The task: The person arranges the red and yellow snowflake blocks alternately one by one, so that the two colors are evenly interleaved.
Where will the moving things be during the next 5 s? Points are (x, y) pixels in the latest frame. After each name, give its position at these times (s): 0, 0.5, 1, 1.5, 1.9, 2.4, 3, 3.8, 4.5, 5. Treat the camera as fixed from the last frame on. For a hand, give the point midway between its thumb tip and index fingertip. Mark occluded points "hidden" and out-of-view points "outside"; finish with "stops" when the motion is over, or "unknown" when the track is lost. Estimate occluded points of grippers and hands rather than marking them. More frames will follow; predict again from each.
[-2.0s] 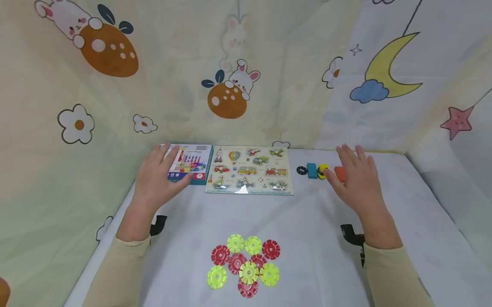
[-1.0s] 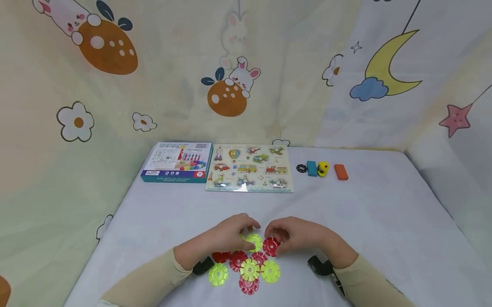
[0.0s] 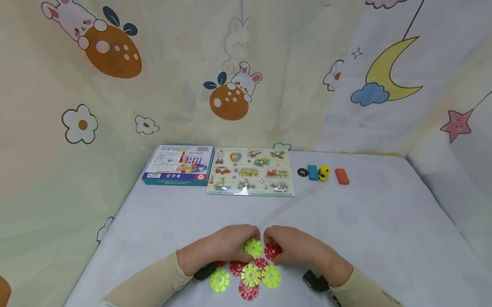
yellow snowflake block: (253, 249) (258, 253) (259, 255) (255, 247) (231, 215) (191, 202) (182, 209) stops
red snowflake block: (273, 251) (273, 250) (273, 250) (273, 250) (274, 250) (273, 249) (274, 243) (260, 224) (211, 204) (197, 211)
left hand: (258, 254) (258, 259) (262, 260) (259, 252) (234, 220) (193, 205) (185, 211) stops
right hand: (271, 258) (272, 256) (272, 256) (272, 256) (271, 256) (271, 257) (269, 250) (255, 226) (209, 206) (198, 215)

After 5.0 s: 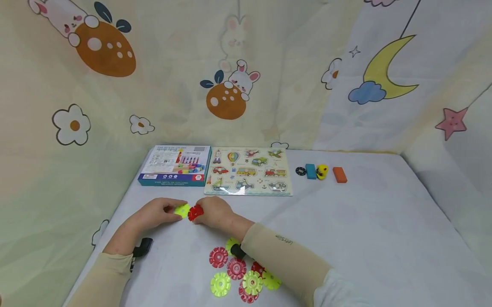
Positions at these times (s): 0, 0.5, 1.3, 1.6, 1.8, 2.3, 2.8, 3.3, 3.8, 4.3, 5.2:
yellow snowflake block: (231, 245) (231, 245) (231, 245) (231, 245) (231, 245) (234, 246) (237, 246) (239, 246) (223, 215) (216, 214) (215, 210)
left hand: (185, 212) (185, 212) (197, 210) stops
right hand: (196, 216) (201, 215) (202, 213) (203, 213) (206, 215) (231, 252) (237, 250) (237, 246) (221, 217) (215, 215) (221, 210)

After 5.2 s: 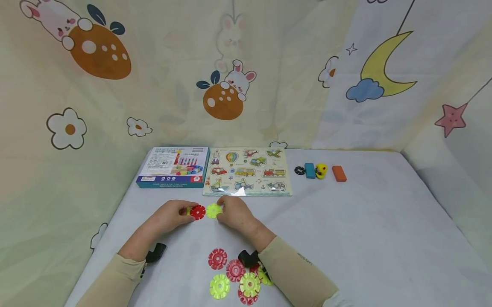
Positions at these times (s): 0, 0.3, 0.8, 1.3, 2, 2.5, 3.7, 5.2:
red snowflake block: (218, 258) (218, 258) (218, 258) (218, 258) (214, 260) (213, 246) (235, 209) (227, 212)
left hand: (198, 214) (202, 213) (213, 213) (212, 213) (211, 215) (211, 215) (212, 214) (231, 215)
right hand: (220, 212) (219, 212) (218, 213) (216, 251) (215, 260) (212, 244) (237, 211) (234, 215)

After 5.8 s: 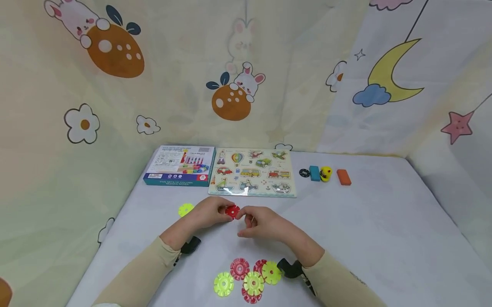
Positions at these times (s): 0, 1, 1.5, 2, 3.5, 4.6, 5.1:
yellow snowflake block: (271, 273) (270, 269) (265, 238) (254, 206) (249, 210) stops
left hand: (235, 213) (234, 214) (235, 214) (235, 214) (250, 213) stops
right hand: (239, 229) (270, 272) (264, 236) (255, 205) (252, 216) (237, 274) (238, 268)

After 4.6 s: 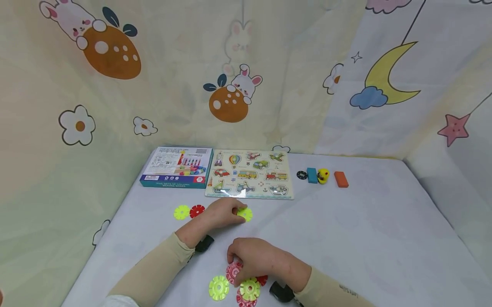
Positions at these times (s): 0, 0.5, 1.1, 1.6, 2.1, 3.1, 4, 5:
red snowflake block: (235, 272) (238, 273) (266, 219) (264, 216) (261, 215) stops
yellow snowflake block: (219, 287) (219, 287) (219, 287) (219, 287) (219, 287) (219, 287) (223, 288) (273, 222)
left hand: (248, 215) (248, 216) (248, 216) (248, 216) (249, 216) (265, 219) stops
right hand: (233, 277) (234, 271) (266, 220) (265, 217) (265, 218) (261, 232) (222, 294) (274, 224)

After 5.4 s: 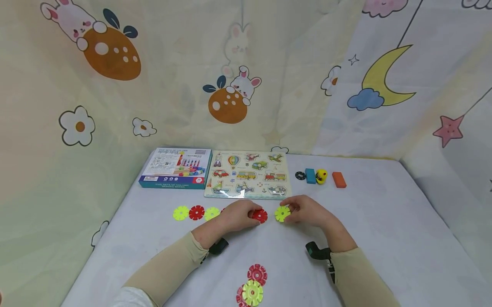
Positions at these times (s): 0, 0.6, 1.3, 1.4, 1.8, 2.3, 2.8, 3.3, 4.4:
red snowflake block: (257, 275) (257, 275) (257, 275) (257, 275) (257, 275) (256, 274) (262, 261) (288, 215) (291, 216)
left hand: (263, 218) (264, 218) (275, 218) (275, 217) (278, 217) stops
right hand: (283, 214) (282, 216) (283, 219) (282, 218) (263, 261) (259, 279) (266, 260) (296, 212) (294, 217)

